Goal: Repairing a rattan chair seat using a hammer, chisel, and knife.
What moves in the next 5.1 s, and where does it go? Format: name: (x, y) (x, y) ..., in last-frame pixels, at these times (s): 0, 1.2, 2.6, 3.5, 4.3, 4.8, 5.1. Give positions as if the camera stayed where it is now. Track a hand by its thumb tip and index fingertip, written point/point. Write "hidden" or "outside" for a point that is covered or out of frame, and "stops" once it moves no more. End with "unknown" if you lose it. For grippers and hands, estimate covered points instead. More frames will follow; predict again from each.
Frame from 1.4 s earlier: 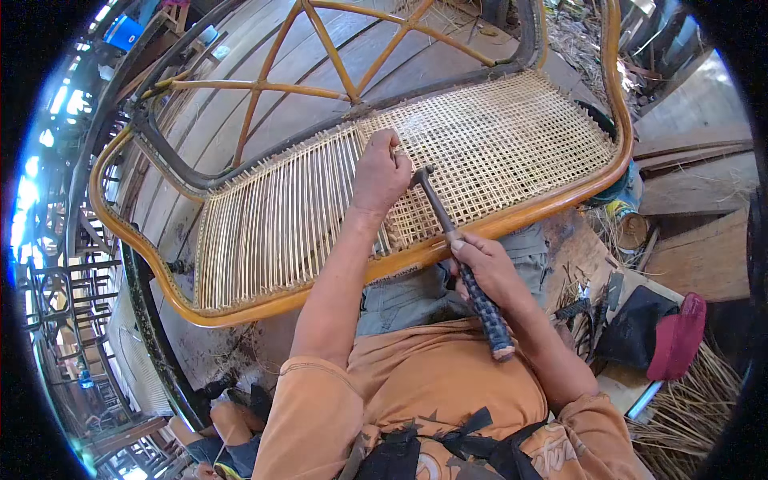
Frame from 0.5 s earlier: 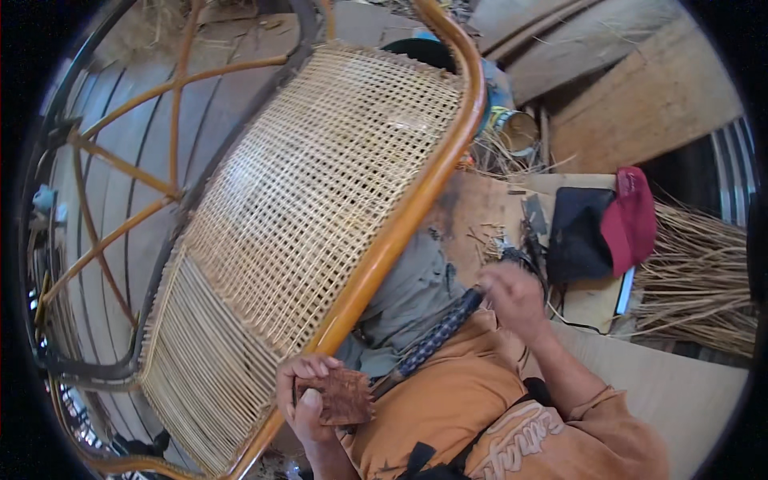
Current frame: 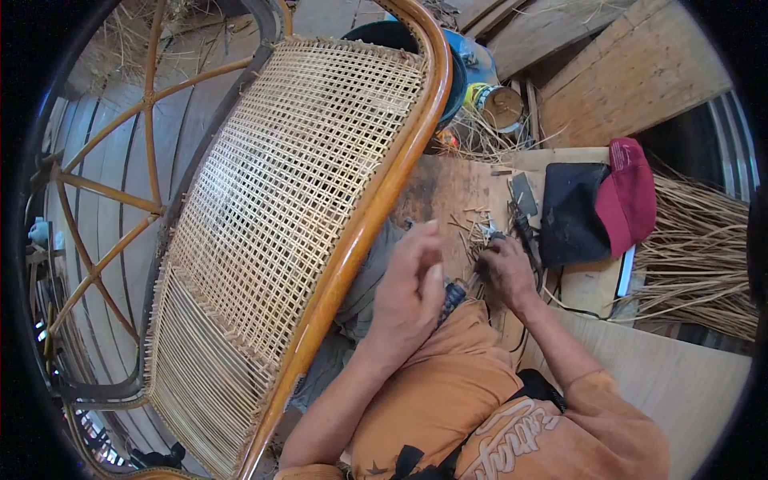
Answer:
knife with thick dark handle: (486, 264) (351, 340) (291, 342) (299, 337) (278, 318) stops
left hand: (435, 268)/(435, 240) (249, 326)/(251, 316) (251, 345)/(258, 335) (250, 341)/(257, 329) (239, 332)/(240, 317) (243, 338)/(246, 320) (247, 335)/(249, 318)
right hand: (494, 260)/(489, 250) (346, 360)/(347, 336) (284, 358)/(299, 342) (291, 355)/(305, 340) (271, 332)/(289, 321) (270, 331)/(293, 325) (272, 328)/(295, 317)

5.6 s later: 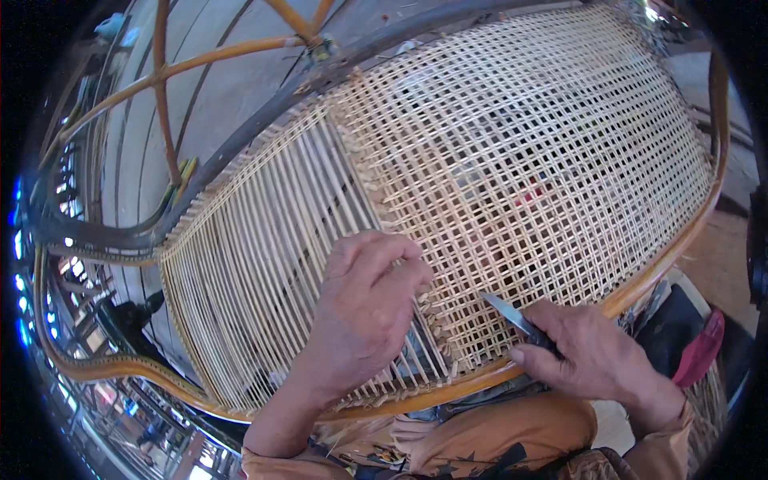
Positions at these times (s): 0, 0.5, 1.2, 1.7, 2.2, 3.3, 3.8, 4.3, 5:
knife with thick dark handle: (530, 330) (489, 328) (489, 355) (509, 365) (502, 363) (499, 378) (523, 417) (581, 411) (525, 202)
left hand: (399, 292)/(423, 273) (411, 298)/(435, 285) (428, 324)/(442, 313) (437, 334)/(458, 321) (438, 329)/(461, 314) (440, 339)/(456, 335) (471, 418)/(489, 395) (543, 431)/(538, 422) (439, 278)/(461, 259)
right hand: (521, 352)/(534, 336) (484, 353)/(500, 340) (483, 378)/(503, 366) (499, 385)/(512, 372) (493, 380)/(508, 364) (493, 395)/(500, 373) (507, 436)/(512, 403) (587, 461)/(559, 389) (470, 162)/(494, 156)

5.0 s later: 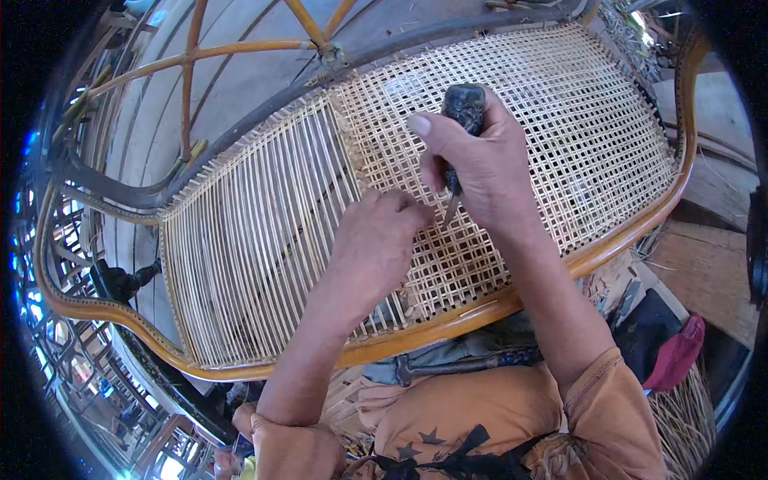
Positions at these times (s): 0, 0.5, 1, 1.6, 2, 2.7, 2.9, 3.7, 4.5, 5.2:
knife with thick dark handle: (458, 150) (438, 158) (459, 143) (424, 147) (462, 155) (472, 151) (471, 143) (473, 176) (459, 224) (542, 183)
left hand: (403, 232)/(423, 218) (407, 231)/(422, 219) (393, 236)/(410, 223) (395, 249)/(407, 230) (415, 317)/(421, 294) (406, 332)/(411, 313) (407, 330)/(414, 311) (408, 329)/(413, 309) (402, 321)/(410, 311) (399, 314)/(406, 299)
right hand: (415, 118)/(437, 120) (397, 141)/(422, 149) (417, 113)/(435, 130) (381, 136)/(403, 149) (422, 139)/(442, 150) (424, 147)/(445, 147) (422, 140)/(443, 142) (424, 175)/(444, 169) (417, 213)/(442, 201) (502, 164)/(514, 171)

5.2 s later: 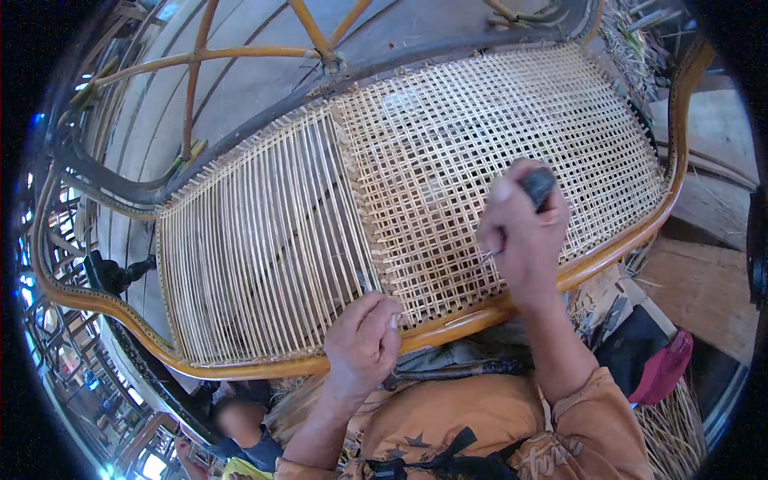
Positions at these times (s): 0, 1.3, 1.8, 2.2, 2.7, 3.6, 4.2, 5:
hammer with black wrapped handle: (470, 368) (470, 368) (486, 372) (552, 361) (531, 351) (506, 351) (499, 343) (518, 348)
knife with thick dark handle: (528, 199) (492, 354) (329, 264) (390, 232) (402, 245) (401, 230) (386, 212) (402, 246)
left hand: (388, 321)/(394, 307) (481, 372)/(477, 329) (359, 253)/(368, 246) (427, 220)/(402, 213) (440, 228)/(416, 228) (435, 216)/(415, 216) (419, 199)/(398, 198) (437, 230)/(424, 235)
right hand: (490, 180)/(502, 187) (485, 375)/(469, 323) (487, 385)/(487, 363) (548, 367)/(535, 353) (532, 334)/(517, 319) (510, 322)/(491, 326) (502, 308)/(485, 312) (517, 327)/(498, 323)

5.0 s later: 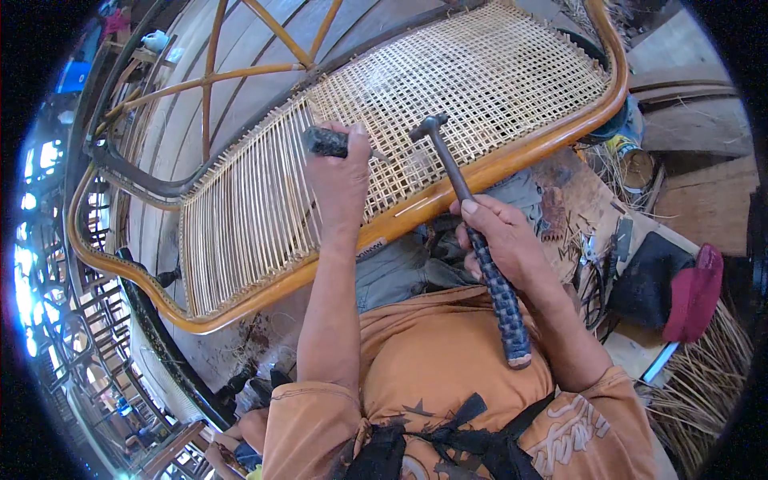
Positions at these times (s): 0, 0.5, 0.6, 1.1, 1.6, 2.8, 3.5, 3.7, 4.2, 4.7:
hammer with black wrapped handle: (478, 238) (481, 241) (470, 252) (468, 257) (462, 259) (450, 235) (431, 218) (424, 212) (445, 168) (414, 116)
knife with thick dark handle: (338, 145) (341, 152) (341, 152) (339, 157) (329, 163) (312, 136) (323, 121) (321, 119) (284, 96) (305, 76)
left hand: (362, 129)/(355, 136) (365, 135)/(356, 144) (362, 135)/(353, 144) (359, 138)/(350, 146) (350, 143)/(342, 153) (324, 117)/(324, 125) (343, 110)/(334, 114) (339, 104)/(333, 110) (298, 81)/(293, 88) (320, 66)/(320, 72)
right hand: (463, 206)/(450, 216) (469, 210)/(456, 221) (461, 216)/(449, 227) (460, 225)/(450, 236) (456, 225)/(444, 236) (432, 196)/(433, 227) (420, 165)/(419, 194) (409, 167)/(410, 195) (434, 136)/(432, 161) (402, 93)/(401, 114)

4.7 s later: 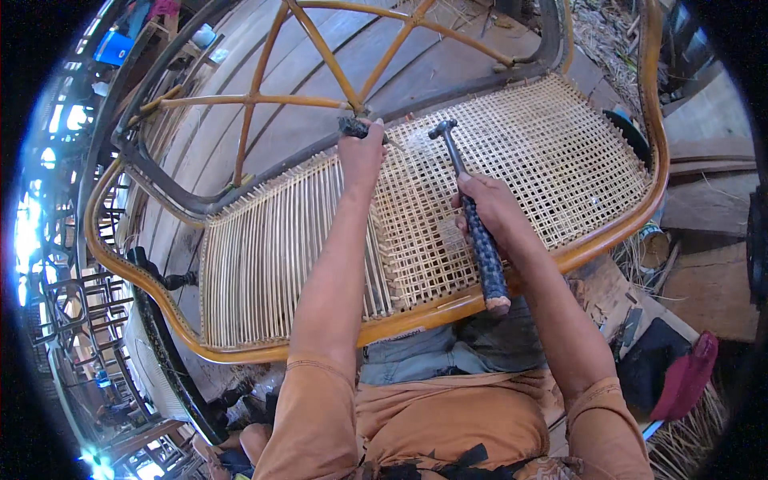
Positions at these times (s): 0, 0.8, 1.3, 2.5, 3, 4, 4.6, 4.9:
hammer with black wrapped handle: (472, 210) (450, 222) (449, 188) (445, 197) (431, 195) (415, 199) stops
knife with thick dark handle: (361, 130) (367, 132) (354, 120) (332, 126) (343, 129) stops
left hand: (378, 122)/(376, 128) (383, 125)/(382, 134) (371, 112)/(368, 118) (350, 118)/(347, 121) (361, 119)/(355, 123) (352, 126)/(351, 132) (356, 124)/(354, 129) (359, 126)/(359, 134)
right hand: (462, 178)/(456, 199) (435, 190)/(435, 213) (436, 148)/(436, 170) (432, 160)/(432, 181) (416, 160)/(418, 177) (402, 165)/(402, 186) (402, 165)/(403, 185) (397, 170)/(399, 188)

